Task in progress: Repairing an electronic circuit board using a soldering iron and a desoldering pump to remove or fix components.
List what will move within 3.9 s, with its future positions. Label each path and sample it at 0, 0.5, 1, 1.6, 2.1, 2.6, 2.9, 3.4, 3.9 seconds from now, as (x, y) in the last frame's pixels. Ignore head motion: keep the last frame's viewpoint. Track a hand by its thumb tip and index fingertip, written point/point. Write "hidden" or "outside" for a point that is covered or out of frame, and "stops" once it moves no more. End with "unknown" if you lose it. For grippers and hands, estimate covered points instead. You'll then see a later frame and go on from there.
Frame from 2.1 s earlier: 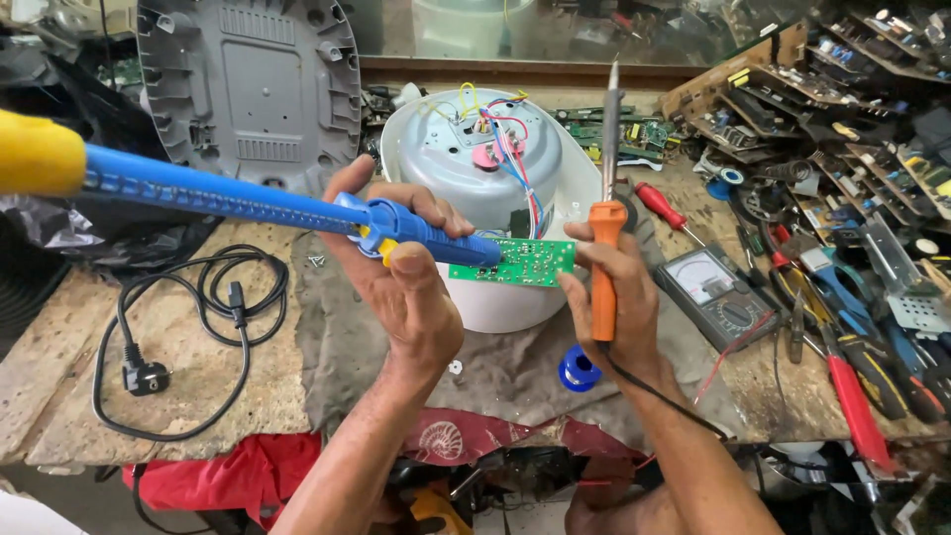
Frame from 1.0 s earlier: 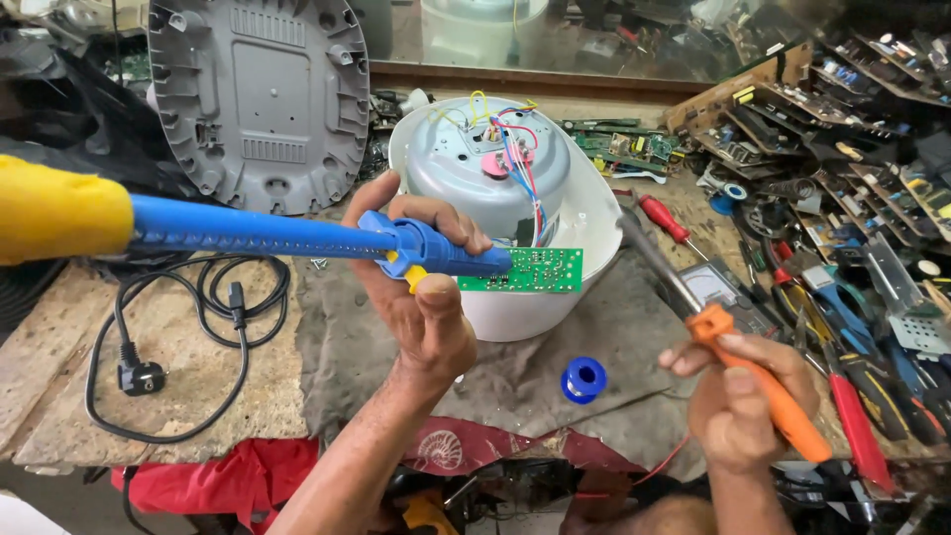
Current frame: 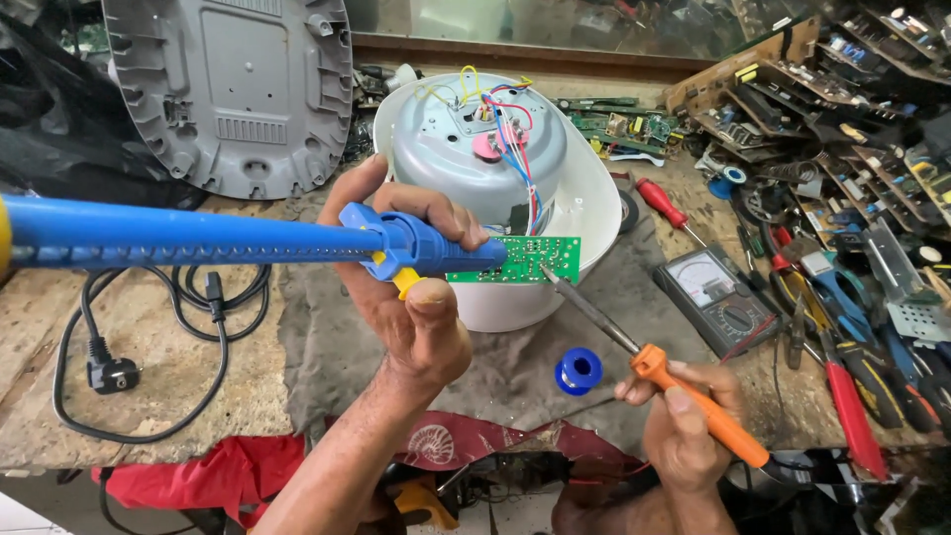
blue and yellow desoldering pump: (379, 244) (385, 242) (454, 246) (501, 246) (514, 359) (582, 519) (616, 531) outside (467, 281)
orange-handled soldering iron: (654, 367) (654, 369) (652, 369) (651, 367) (877, 410) (825, 475) (645, 472) (639, 466) (709, 328)
green circuit board with wires: (516, 260) (516, 260) (516, 260) (516, 260) (516, 260) (516, 260) (516, 260) (516, 260) (556, 265)
left hand: (424, 291)/(378, 175) (427, 288)/(380, 175) (501, 296)/(450, 172) (548, 286)/(512, 191) (578, 423)/(555, 344) (571, 500)/(581, 472) (612, 520)/(602, 496) (601, 506)/(598, 485) (492, 293)/(486, 235)
right hand: (675, 394)/(677, 371) (671, 395)/(675, 372) (670, 396)/(672, 372) (672, 398)/(673, 373) (940, 487)/(898, 426) (830, 511)/(743, 468) (663, 524)/(630, 508) outside/(643, 490) (750, 341)/(731, 329)

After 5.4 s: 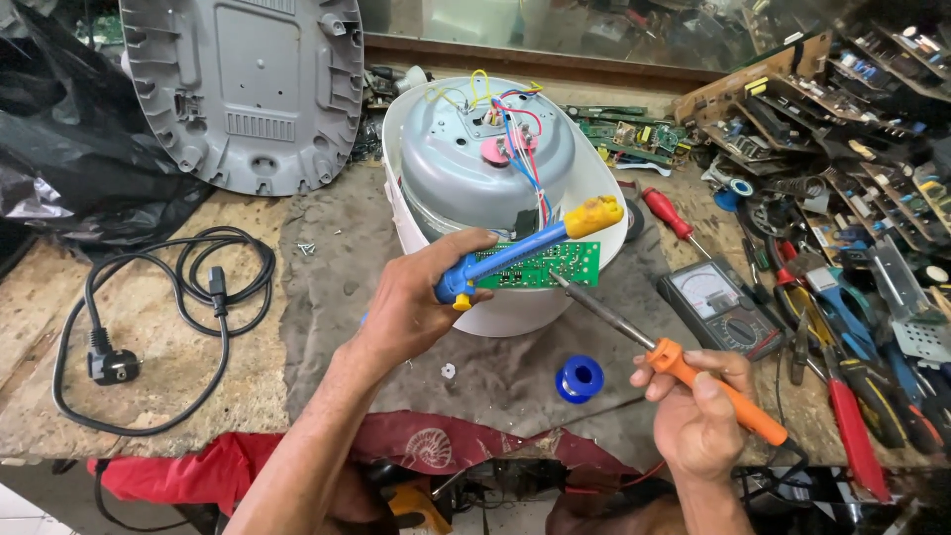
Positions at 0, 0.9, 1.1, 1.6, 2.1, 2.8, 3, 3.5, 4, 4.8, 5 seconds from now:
blue and yellow desoldering pump: (459, 279) (441, 273) (416, 221) (512, 170) (532, 194) (490, 281) (471, 279) (473, 288) stops
orange-handled soldering iron: (669, 360) (670, 356) (669, 356) (668, 356) (666, 355) (729, 365) (719, 369) (707, 382) (691, 376) (688, 378) (682, 379)
green circuit board with wires: (538, 266) (537, 264) (597, 259) (597, 259) (597, 259) (546, 264) (542, 273) (549, 278) stops
left hand: (488, 293)/(489, 241) (495, 289)/(474, 218) (455, 277)/(439, 150) (550, 205)/(527, 112) (573, 218)/(547, 145) (511, 307)/(495, 234) (502, 294)/(495, 250) (504, 301)/(505, 250) stops
right hand: (701, 382)/(692, 360) (700, 379)/(693, 357) (700, 376)/(691, 357) (698, 375)/(687, 356) (696, 376)/(688, 356) (774, 386)/(754, 364) (763, 392)/(742, 369) (751, 404)/(735, 382) (729, 405)/(715, 379) (723, 406)/(710, 384) (715, 407)/(704, 383)

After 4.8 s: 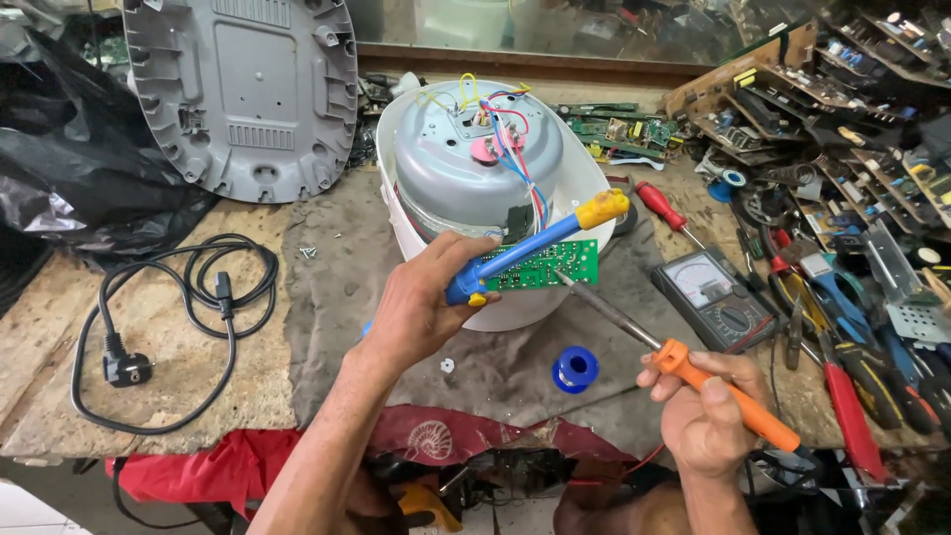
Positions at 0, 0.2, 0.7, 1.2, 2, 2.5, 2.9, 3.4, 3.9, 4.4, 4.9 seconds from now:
orange-handled soldering iron: (675, 358) (668, 359) (676, 361) (664, 363) (662, 380) (654, 374) (648, 374) (647, 384) (646, 376) (648, 375) (661, 373)
right hand: (708, 383)/(696, 363) (700, 385)/(690, 363) (707, 389)/(696, 366) (693, 390)/(683, 368) (685, 416)/(680, 390) (675, 410)/(673, 383) (666, 408)/(663, 386) (669, 420)/(663, 399) (664, 408)/(661, 388) (663, 406)/(661, 386) (683, 412)/(681, 385)

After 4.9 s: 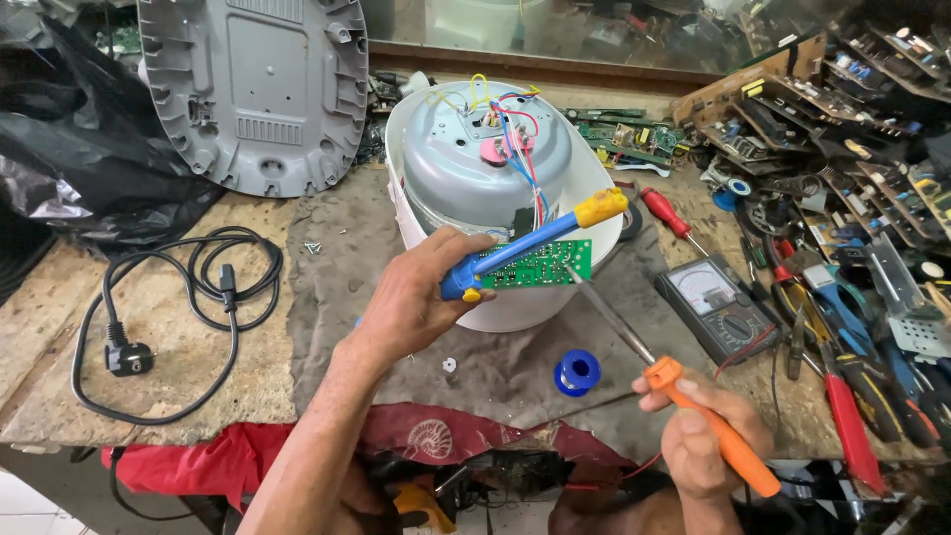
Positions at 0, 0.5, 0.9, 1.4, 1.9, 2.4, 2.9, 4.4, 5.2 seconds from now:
orange-handled soldering iron: (666, 377) (660, 374) (656, 373) (664, 373) (659, 374) (666, 373) (697, 372) (628, 237) (624, 252)
left hand: (492, 294)/(493, 243) (490, 291)/(491, 240) (490, 292)/(490, 239) (490, 292)/(490, 239) (491, 291)/(490, 237) (490, 289)/(488, 236) (489, 284)/(484, 235) (494, 288)/(467, 228) (497, 287)/(468, 226)
right hand: (688, 417)/(686, 389) (685, 408)/(676, 383) (681, 408)/(673, 382) (693, 406)/(684, 381) (681, 407)/(672, 383) (694, 406)/(685, 384) (734, 404)/(722, 378) (581, 279)/(622, 240) (581, 292)/(614, 254)

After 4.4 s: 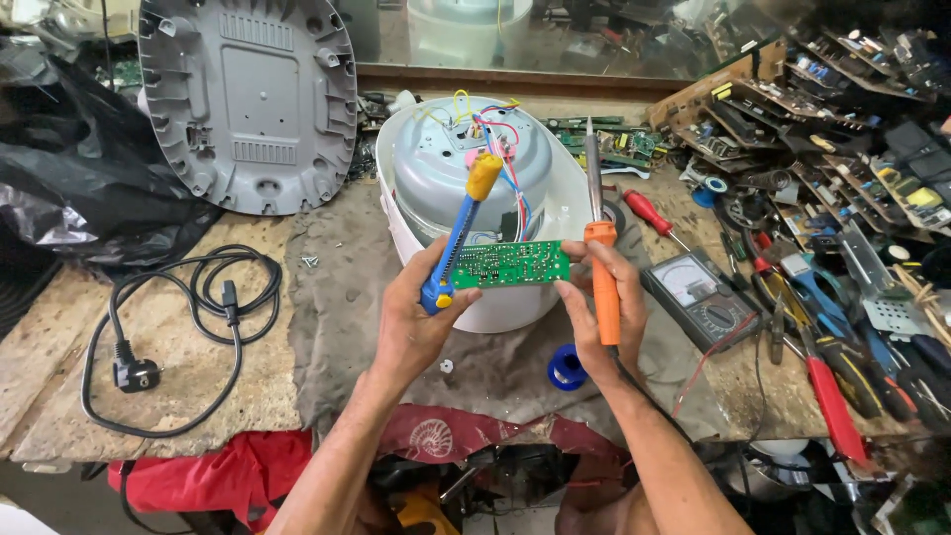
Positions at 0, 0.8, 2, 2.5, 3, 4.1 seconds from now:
blue and yellow desoldering pump: (438, 287) (438, 287) (436, 286) (435, 286) (434, 288) (342, 301)
orange-handled soldering iron: (600, 238) (597, 251) (655, 332) (668, 324) (615, 271) (659, 274)
left hand: (480, 292)/(452, 237) (483, 290)/(453, 235) (476, 289)/(450, 235) (475, 289)/(450, 236) (475, 291)/(441, 235) (405, 360)/(403, 350)
right hand: (561, 278)/(595, 241) (561, 291)/(589, 254) (682, 340)/(676, 338) (700, 337)/(692, 328) (586, 308)/(608, 282) (636, 309)/(655, 289)

